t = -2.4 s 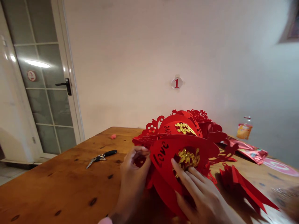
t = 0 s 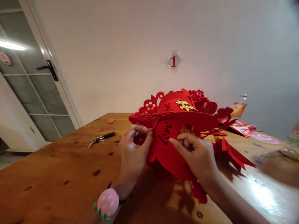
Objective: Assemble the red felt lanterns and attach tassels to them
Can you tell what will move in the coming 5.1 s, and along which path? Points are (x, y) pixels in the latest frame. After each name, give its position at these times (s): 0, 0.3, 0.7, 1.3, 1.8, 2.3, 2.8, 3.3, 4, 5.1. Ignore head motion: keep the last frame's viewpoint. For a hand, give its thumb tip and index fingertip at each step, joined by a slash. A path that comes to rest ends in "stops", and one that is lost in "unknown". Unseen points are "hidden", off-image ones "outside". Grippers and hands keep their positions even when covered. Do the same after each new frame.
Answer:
red felt lantern with gold characters: (177, 134) (177, 134) (177, 133) (177, 133) (177, 132) (177, 132) (176, 131) (175, 131) (174, 129) (183, 122)
left hand: (151, 132)/(147, 132) (152, 133)/(148, 133) (152, 133)/(148, 133) (153, 134)/(147, 135) (153, 135)/(149, 137) (153, 136)/(150, 138) (154, 136)/(147, 132) (155, 136)/(149, 135) (154, 134)/(152, 131) (160, 131)/(158, 129)
right hand: (172, 140)/(177, 145) (174, 138)/(179, 144) (174, 138)/(178, 145) (175, 138)/(177, 146) (176, 137)/(176, 141) (178, 136)/(182, 145) (178, 135)/(178, 141) (178, 134)/(176, 137) (174, 135)/(171, 134) (178, 145)/(173, 140)

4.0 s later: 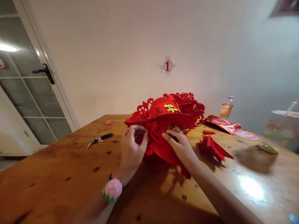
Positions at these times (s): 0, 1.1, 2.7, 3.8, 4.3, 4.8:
red felt lantern with gold characters: (163, 128) (171, 122) (159, 118) (150, 124) (150, 120) (160, 123)
left hand: (146, 132)/(144, 129) (151, 129)/(150, 128) (137, 119)/(135, 116) (128, 129)/(127, 129) unknown
right hand: (162, 132)/(161, 132) (166, 140)/(163, 137) (167, 142)/(164, 132) (181, 131)/(174, 131) (181, 132)/(177, 126) (189, 127)/(184, 123)

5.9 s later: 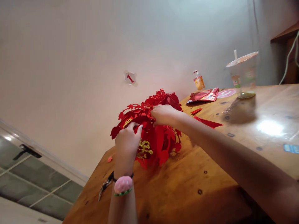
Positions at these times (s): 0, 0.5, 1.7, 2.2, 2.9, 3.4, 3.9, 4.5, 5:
red felt lantern with gold characters: (146, 137) (143, 136) (140, 142) (140, 143) (142, 143) (142, 141) (139, 142) stops
left hand: (140, 125)/(138, 125) (142, 124)/(141, 123) (137, 127)/(136, 126) (137, 126)/(136, 126) (137, 126)/(137, 125) (139, 125)/(139, 121) (122, 127)/(118, 126) (124, 128)/(122, 129) (119, 124)/(118, 123)
right hand: (155, 124)/(153, 118) (154, 118)/(151, 118) (152, 123)/(147, 122) (152, 123)/(147, 122) (149, 123)/(146, 123) (149, 123)/(148, 122) (151, 121)/(147, 121) (147, 123)/(148, 123) (147, 118)/(149, 120)

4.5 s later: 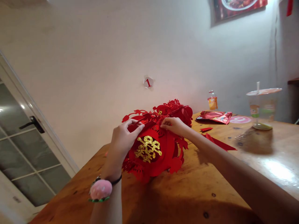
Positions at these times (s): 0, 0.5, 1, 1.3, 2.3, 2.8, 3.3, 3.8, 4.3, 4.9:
red felt lantern with gold characters: (152, 144) (153, 142) (155, 145) (157, 144) (159, 119) (159, 108) (135, 124) (119, 132) (127, 131) (127, 135)
red felt lantern with gold characters: (175, 111) (175, 111) (175, 111) (175, 111) (175, 111) (175, 111) (175, 111) (175, 111) (175, 111) (172, 118)
left hand: (144, 125)/(140, 125) (141, 120)/(139, 119) (145, 120)/(144, 118) (146, 120)/(145, 119) (85, 117)/(90, 105) (129, 119)/(128, 116) (107, 124)/(109, 125) (107, 133)/(106, 132) (122, 138)/(121, 133) (130, 133)/(129, 129)
right hand: (161, 126)/(162, 127) (162, 122)/(164, 124) (164, 120)/(163, 116) (164, 118)/(165, 117) unknown

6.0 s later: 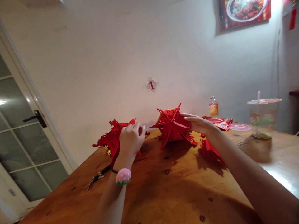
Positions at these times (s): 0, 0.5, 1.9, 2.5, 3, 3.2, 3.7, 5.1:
red felt lantern with gold characters: (172, 126) (168, 128) (165, 128) (163, 129) (162, 128) (161, 127) (165, 123) (165, 123)
red felt heart pendant: (181, 123) (177, 136) (170, 144) (166, 146) (166, 144) (166, 143) (164, 139) (176, 124)
left hand: (143, 127)/(141, 130) (165, 137)/(166, 137) (163, 134)/(165, 135) (164, 134)/(165, 135) (161, 133)/(162, 135) (161, 132)/(163, 133) (157, 128)/(157, 127) (161, 130)/(161, 132)
right hand: (184, 119)/(179, 114) (182, 133)/(182, 130) (167, 131)/(166, 134) (165, 133)/(165, 135) (164, 134)/(165, 135) (164, 133)/(164, 134) (160, 139)/(157, 127) (171, 122)/(166, 123)

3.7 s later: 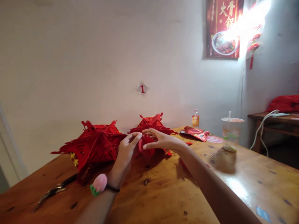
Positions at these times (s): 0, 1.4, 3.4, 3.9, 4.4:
red felt heart pendant: (147, 147) (160, 133) (188, 131) hidden hidden
left hand: (141, 135)/(141, 133) (145, 138)/(144, 140) (155, 141)/(153, 142) (157, 140)/(146, 141) (155, 139)/(141, 141)
right hand: (143, 147)/(141, 133) (156, 130)/(151, 131) (190, 143)/(186, 141) (157, 150)/(149, 139) (154, 146)/(153, 140)

